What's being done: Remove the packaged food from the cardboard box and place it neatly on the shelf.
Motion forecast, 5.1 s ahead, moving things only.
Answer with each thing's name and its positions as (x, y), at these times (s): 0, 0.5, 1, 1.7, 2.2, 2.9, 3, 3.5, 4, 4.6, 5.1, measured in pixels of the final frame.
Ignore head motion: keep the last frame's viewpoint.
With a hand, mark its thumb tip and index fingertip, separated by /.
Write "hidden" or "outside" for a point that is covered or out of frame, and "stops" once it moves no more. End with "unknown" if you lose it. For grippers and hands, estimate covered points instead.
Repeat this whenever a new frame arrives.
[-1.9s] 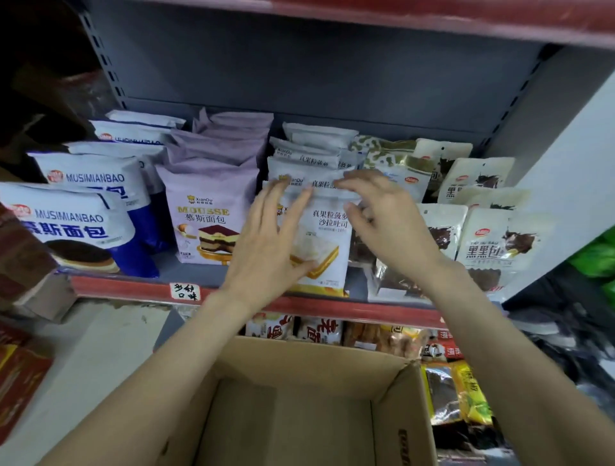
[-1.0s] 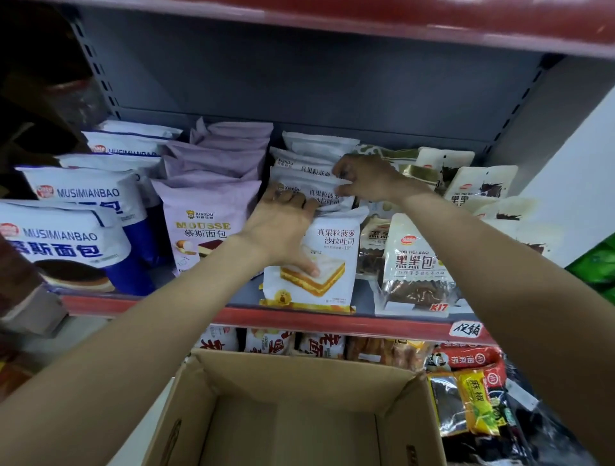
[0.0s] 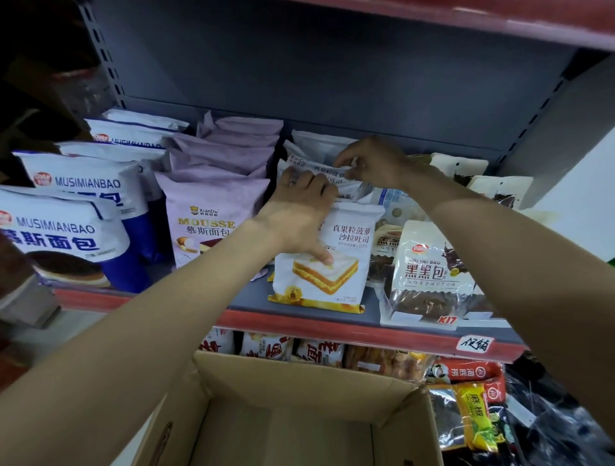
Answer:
white pineapple toast bag: (325, 257) (327, 254) (330, 254) (330, 243) (331, 244) (329, 229) (326, 227) (336, 224) (328, 225) (324, 224) (314, 220)
white pineapple toast bag: (327, 188) (331, 187) (329, 185) (328, 180) (328, 180) (324, 168) (322, 167) (335, 164) (332, 166) (328, 167) (316, 164)
white pineapple toast bag: (322, 170) (322, 167) (322, 167) (322, 167) (322, 167) (318, 158) (317, 156) (322, 152) (326, 155) (326, 156) (317, 154)
white pineapple toast bag: (322, 147) (319, 146) (317, 145) (317, 147) (314, 145) (315, 138) (313, 138) (312, 137) (322, 138) stops
left hand: (333, 260)/(332, 190) (335, 257)/(337, 188) (318, 267)/(315, 204) (328, 281)/(351, 197) (323, 294)/(345, 212) (331, 267)/(313, 185) (333, 264)/(301, 181) (333, 256)/(301, 174) (328, 226)/(273, 171) (321, 255)/(279, 187) (328, 233)/(277, 179)
right hand: (346, 175)/(333, 166) (323, 158)/(352, 169) (327, 150)/(327, 144) (326, 141)/(326, 126) (326, 145)/(324, 143) (323, 144)/(326, 137) (323, 151)/(328, 148) (338, 136)/(336, 139) (359, 184)/(378, 141) (315, 215)/(362, 176) (307, 219)/(350, 170)

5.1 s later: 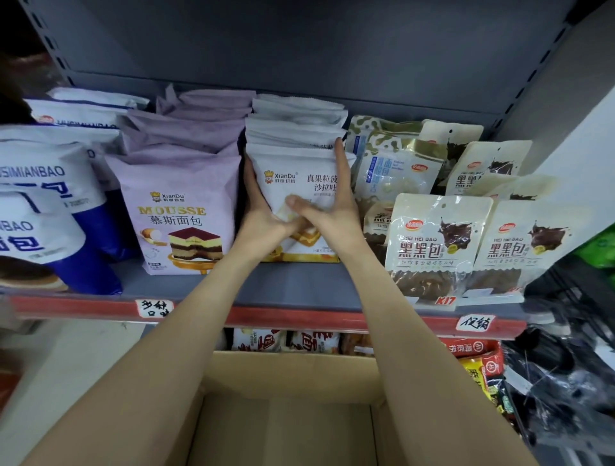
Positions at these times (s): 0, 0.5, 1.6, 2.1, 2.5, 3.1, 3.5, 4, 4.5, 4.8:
cream chocolate bread pouch: (434, 251) (434, 251) (434, 251) (389, 242) (398, 239) (395, 239) (414, 241) (413, 243) (411, 244) (403, 244)
cream chocolate bread pouch: (377, 229) (377, 229) (377, 229) (377, 229) (377, 229) (393, 210) (359, 176) (360, 174) hidden hidden
white, blue and gold snack pouch: (399, 171) (399, 171) (399, 171) (399, 171) (399, 171) (399, 171) (399, 171) (399, 171) (397, 160) (380, 162)
left hand: (314, 215)/(253, 159) (316, 226)/(249, 169) (392, 290)/(362, 222) (387, 290)/(352, 223) (402, 263)/(361, 223) (390, 270)/(354, 213) (437, 275)/(380, 200) (437, 279)/(377, 202) (435, 257)/(357, 196) (433, 258)/(358, 207)
right hand: (288, 200)/(334, 142) (312, 224)/(349, 164) (451, 306)/(443, 263) (420, 297)/(417, 252) (503, 262)/(483, 230) (457, 198)/(433, 184) (435, 159)/(422, 164) (427, 161)/(418, 165) (428, 137)/(422, 127) (411, 150)/(402, 143)

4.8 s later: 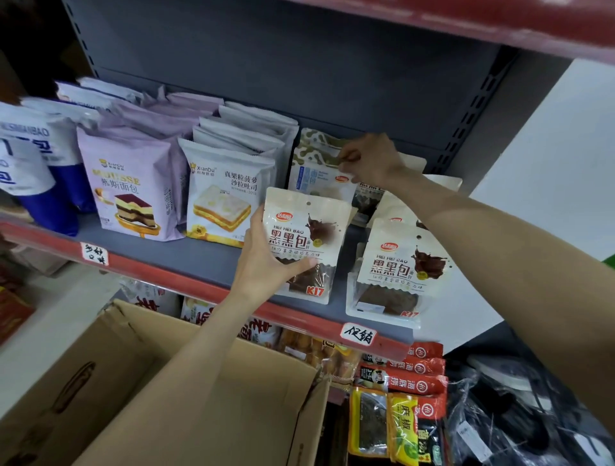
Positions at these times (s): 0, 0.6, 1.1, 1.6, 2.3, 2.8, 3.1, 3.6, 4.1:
cream chocolate bread pouch: (303, 244) (296, 244) (296, 246) (291, 242) stops
cream chocolate bread pouch: hidden hidden (307, 189) (308, 188) (308, 190) (336, 223) stops
left hand: (320, 261)/(273, 205) (303, 264)/(272, 211) (286, 274)/(276, 231) (280, 268)/(272, 222) (318, 287)/(268, 217) (319, 273)/(275, 225) (395, 295)/(351, 222) (390, 303)/(361, 233) (392, 308)/(358, 228)
right hand: (339, 167)/(337, 160) (338, 178)/(334, 164) (330, 183)/(328, 188) (339, 182)/(330, 186) (339, 183)/(331, 185) (409, 183)/(389, 167) (464, 265)/(469, 248) (443, 288)/(424, 260) (436, 261)/(438, 250)

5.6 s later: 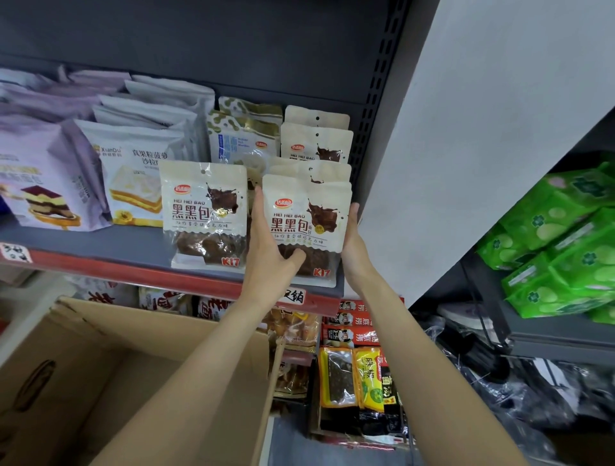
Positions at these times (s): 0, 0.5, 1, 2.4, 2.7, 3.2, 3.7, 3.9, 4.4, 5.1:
cream chocolate bread pouch: (206, 215) (206, 215) (206, 215) (219, 220) (218, 223) (220, 222) (220, 212) stops
left hand: (301, 249)/(262, 181) (296, 249)/(254, 199) (299, 260)/(251, 203) (185, 252)/(184, 231) (184, 252)/(183, 232) (183, 260)/(181, 233) (45, 202)/(66, 200) outside unknown
right hand: (350, 205)/(327, 202) (342, 220)/(341, 204) (343, 227)/(350, 207) (329, 256)/(330, 252) (326, 255)/(327, 254) (326, 261)/(335, 253) (271, 276)/(283, 243) (125, 179)/(118, 163) unknown

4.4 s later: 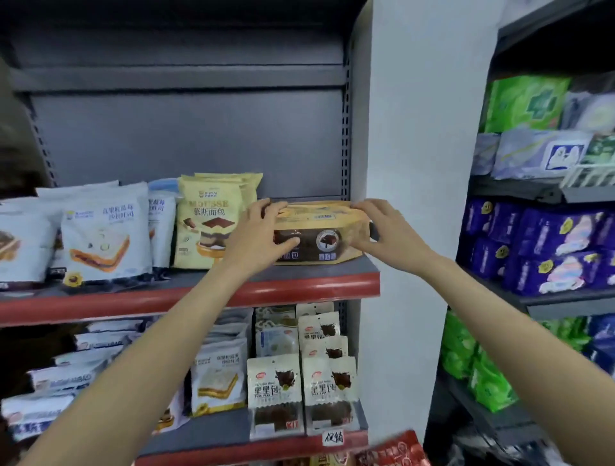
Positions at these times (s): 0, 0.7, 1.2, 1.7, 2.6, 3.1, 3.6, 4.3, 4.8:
orange and brown bread pack: (315, 238) (325, 243) stops
yellow mousse bread bag: (240, 197) (240, 197) (240, 197) (240, 197) (240, 197) (240, 197) (240, 197) (240, 197) (216, 179)
yellow mousse bread bag: (248, 184) (248, 184) (248, 184) (248, 184) (248, 184) (248, 184) (248, 184) (248, 184) (222, 175)
left hand: (299, 238)/(283, 202) (343, 242)/(335, 199) (343, 244)/(333, 208) (298, 174)/(299, 171) (303, 200)/(294, 192) (330, 247)/(323, 207) (327, 247)/(317, 209) (202, 242)/(177, 209) (223, 240)/(195, 201)
right hand: (347, 238)/(348, 204) (342, 206)/(331, 206) (337, 211)/(322, 211) (331, 187)/(319, 186) (312, 203)/(302, 206) (319, 211)/(309, 206) (316, 204)/(311, 205) (253, 218)/(245, 180) (225, 236)/(245, 191)

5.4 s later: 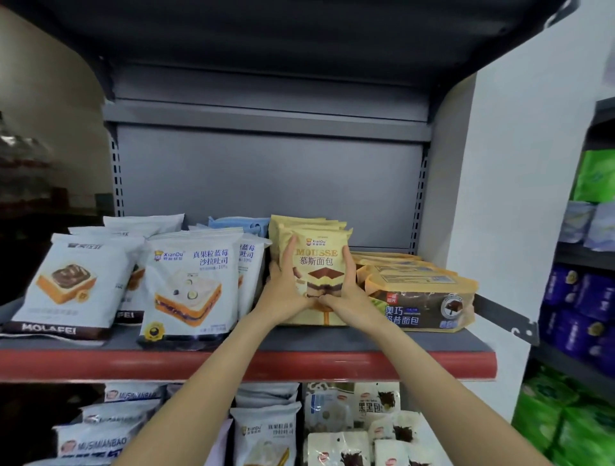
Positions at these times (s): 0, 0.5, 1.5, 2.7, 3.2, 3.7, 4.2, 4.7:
yellow mousse bread bag: (311, 225) (313, 226) (322, 228) (329, 226) (329, 225) (321, 225) (317, 226) (315, 225)
yellow mousse bread bag: (303, 219) (307, 219) (300, 225) (309, 220) (312, 220) (340, 223) (320, 221) (314, 221)
left hand: (329, 293)/(292, 230) (327, 286)/(299, 224) (316, 281)/(325, 221) (322, 291)/(310, 237) (319, 290)/(289, 227) (315, 288)/(277, 235) (309, 301)/(278, 240) (308, 294)/(274, 244)
right hand: (319, 297)/(348, 246) (368, 242)/(352, 222) (325, 221)/(316, 220) (335, 221)/(325, 216) (340, 217)/(330, 215) (374, 240)/(369, 216) (311, 303)/(332, 243) (322, 309)/(327, 250)

